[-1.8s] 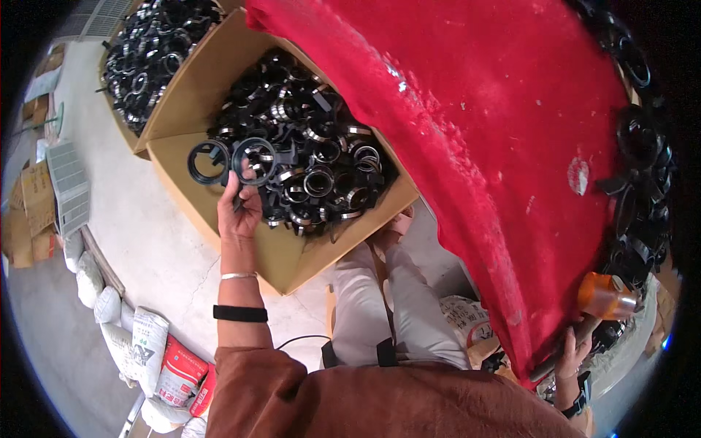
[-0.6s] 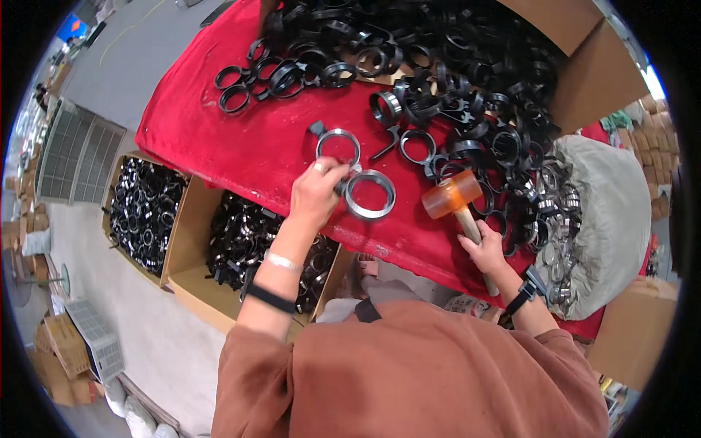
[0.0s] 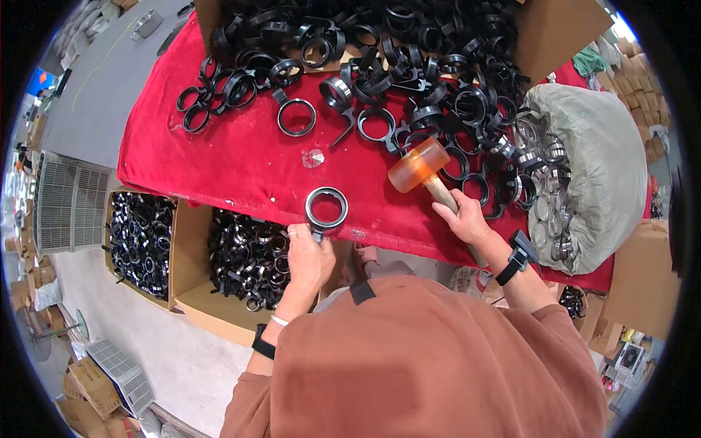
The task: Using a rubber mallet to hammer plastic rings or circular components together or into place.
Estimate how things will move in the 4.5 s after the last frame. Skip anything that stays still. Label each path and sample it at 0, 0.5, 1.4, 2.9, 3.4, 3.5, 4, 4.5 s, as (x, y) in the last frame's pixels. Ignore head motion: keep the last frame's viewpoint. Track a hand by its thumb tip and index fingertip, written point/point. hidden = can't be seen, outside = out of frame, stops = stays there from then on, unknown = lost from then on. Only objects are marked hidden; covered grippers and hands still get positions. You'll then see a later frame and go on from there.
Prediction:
orange mallet with wooden handle: (424, 172) (407, 197) (330, 194) (308, 198) (375, 239) (367, 234) (344, 224) (324, 145)
left hand: (326, 237)/(307, 228) (327, 231)/(320, 233) (320, 220)/(331, 231) (328, 228)/(331, 234) (330, 232)/(335, 242) stops
right hand: (436, 207)/(447, 202) (415, 233)/(422, 214) (361, 227)/(357, 195) (354, 234)/(345, 202) (401, 267)/(395, 239) (403, 269)/(397, 240) (379, 265)/(368, 230) (360, 213)/(353, 172)

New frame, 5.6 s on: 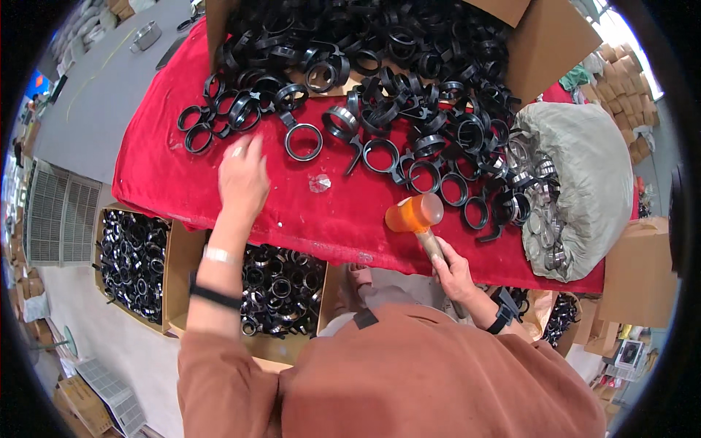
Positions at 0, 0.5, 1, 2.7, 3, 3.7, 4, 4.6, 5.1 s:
orange mallet with wooden handle: (418, 222) (415, 226) (407, 218) (366, 214) (320, 218) (391, 250) (408, 229) (415, 227) (413, 224)
black ring with metal insert: (303, 141) (325, 187) (332, 235) (333, 235) (339, 235) (341, 237) (304, 268) hidden hidden
black ring with metal insert: (244, 112) (244, 112) (244, 112) (244, 112) (244, 112) (244, 112) (244, 112) (244, 112) (241, 82)
left hand: (261, 159)/(259, 136) (313, 213)/(292, 215) (314, 245)/(325, 260) (321, 243)/(333, 258) (325, 243)/(338, 256) (326, 246)/(338, 257) (286, 278)/(299, 288) (224, 141)/(220, 135) (223, 105)/(233, 114)
right hand: (434, 260)/(433, 240) (427, 266)/(428, 246) (424, 272)/(426, 243) (399, 272)/(392, 236) (361, 247)/(351, 215) (413, 281)/(406, 254) (430, 269)/(427, 240) (431, 262)/(432, 237) unknown

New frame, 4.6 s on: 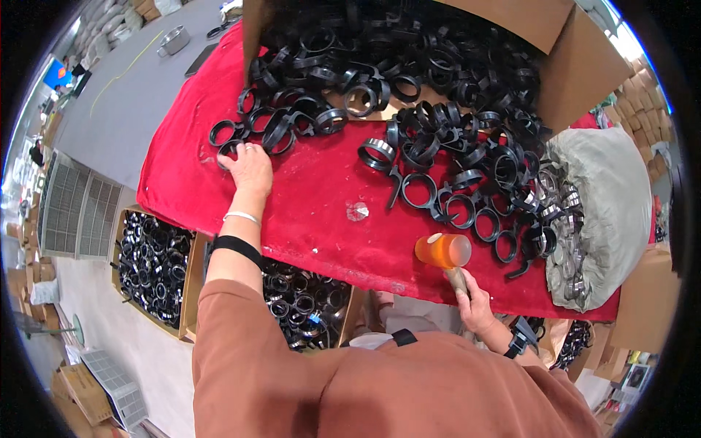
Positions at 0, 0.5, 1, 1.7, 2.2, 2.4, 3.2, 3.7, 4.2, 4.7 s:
orange mallet with wooden handle: (447, 258) (445, 255) (442, 252) (393, 284) (348, 233) (398, 186) (390, 239) (427, 283) (367, 238) (425, 230)
black ring with metal insert: (277, 130) (279, 101) (356, 266) (356, 262) (363, 263) (362, 263) (363, 261) (364, 258) (367, 258) (300, 315)
left hand: (258, 159)/(254, 152) (260, 125)/(270, 134) (351, 288)/(356, 292) (349, 273)/(353, 286) (351, 273)/(357, 283) (351, 271)/(356, 283) (350, 272)/(353, 281) (351, 271)/(355, 280) (353, 269)/(356, 279) (283, 312)/(285, 316)

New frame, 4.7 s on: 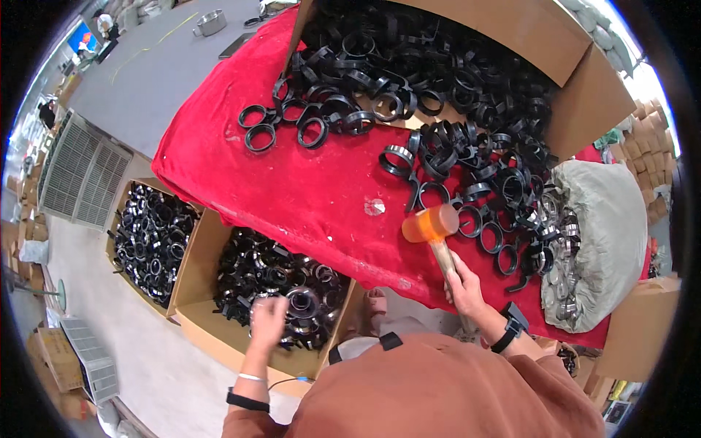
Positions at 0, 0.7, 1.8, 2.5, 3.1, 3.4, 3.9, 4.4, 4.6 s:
orange mallet with wooden handle: (434, 232) (426, 237) (434, 241) (455, 262) (376, 229) (420, 186) (378, 218) (414, 276) (410, 274)
black ring with metal insert: (261, 138) (276, 149) (359, 255) (371, 259) (374, 258) (371, 259) stops
left hand: (284, 298)/(285, 303) (280, 164)/(276, 155) (353, 269)/(355, 280) (354, 264)/(364, 276) (359, 265)/(367, 276) (357, 264)/(365, 274) (357, 265)/(363, 274) (357, 263)/(362, 273) (357, 268)/(356, 277)
right hand: (448, 274)/(449, 251) (441, 279)/(443, 259) (445, 285)/(451, 278) (453, 311)/(458, 279) (409, 270)/(407, 244) (437, 262)/(436, 230) (416, 267)/(412, 234) (437, 313)/(441, 284) (437, 312)/(437, 284)

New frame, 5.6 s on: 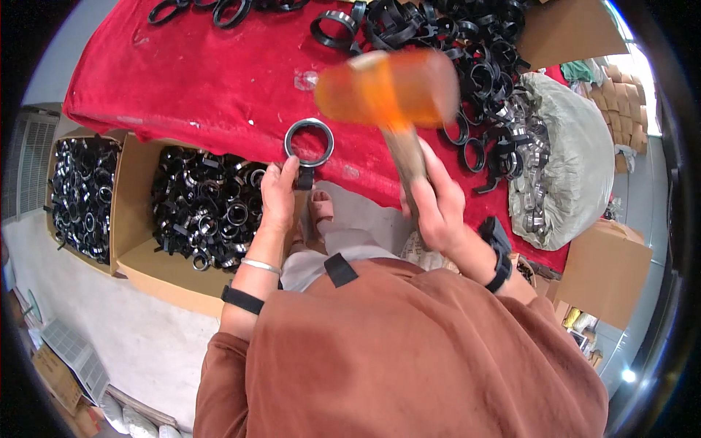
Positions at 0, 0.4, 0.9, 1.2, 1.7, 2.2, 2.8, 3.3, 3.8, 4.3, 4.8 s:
orange mallet with wooden handle: (390, 105) (397, 171) (400, 178) (410, 180) (404, 181) (401, 177) (396, 173) (389, 150) (358, 146) (325, 72) (355, 118)
black ring with metal insert: (309, 142) (273, 184) hidden hidden hidden hidden hidden hidden hidden hidden hidden
black ring with metal insert: (334, 28) (334, 28) (334, 28) (336, 31) (336, 30) (320, 31) (303, 157) (305, 144) (302, 147) (307, 148) (310, 142)
left hand: (293, 160)/(293, 176) (251, 197)/(259, 206) (349, 70)/(333, 74) (372, 71)/(352, 72) (366, 64)/(338, 73) (326, 65)/(328, 79) (293, 171)/(298, 186) (279, 153)/(293, 171) (284, 154)/(293, 173) stops
right hand: (404, 185)/(400, 147) (417, 220)/(416, 192) (418, 226)/(418, 206) (422, 225)/(421, 205) (420, 223)/(418, 207) (421, 222)/(417, 208) (412, 217)/(412, 211) (406, 203)/(406, 178) (389, 197)/(390, 156) (365, 137)/(363, 99) (378, 167)/(374, 134)

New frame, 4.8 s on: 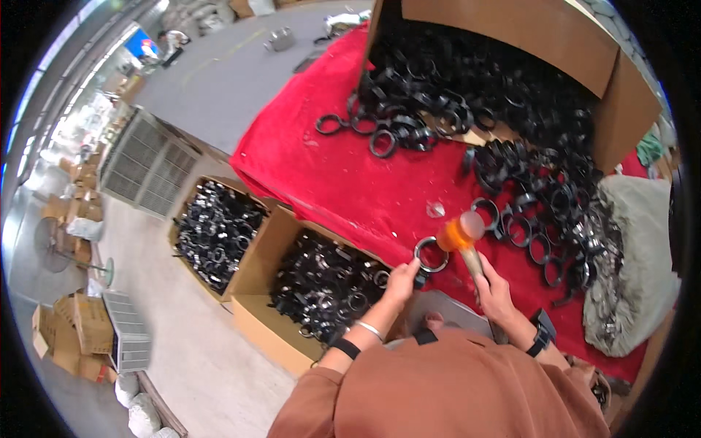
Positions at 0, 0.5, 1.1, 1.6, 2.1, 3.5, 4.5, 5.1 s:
orange mallet with wooden handle: (463, 240) (462, 242) (461, 248) (462, 244) (483, 244) (427, 228) (487, 296) (515, 305)
black ring with metal insert: (432, 254) (419, 255) (416, 261) (417, 258) (423, 246) (429, 250) (389, 277) hidden
left hand: (412, 258)/(416, 275) (405, 263)/(413, 273) (402, 267)/(407, 277) (403, 265)/(412, 274) (410, 257)/(413, 271) (416, 260)/(420, 272) (381, 277)/(381, 282) (479, 228)/(479, 224)
right hand: (475, 277)/(475, 253) (482, 273)/(473, 258) (480, 279)/(470, 263) (482, 274)/(471, 263) (489, 292)/(490, 273) (450, 259)/(449, 237) (494, 332)/(495, 313) (514, 343)/(517, 327)

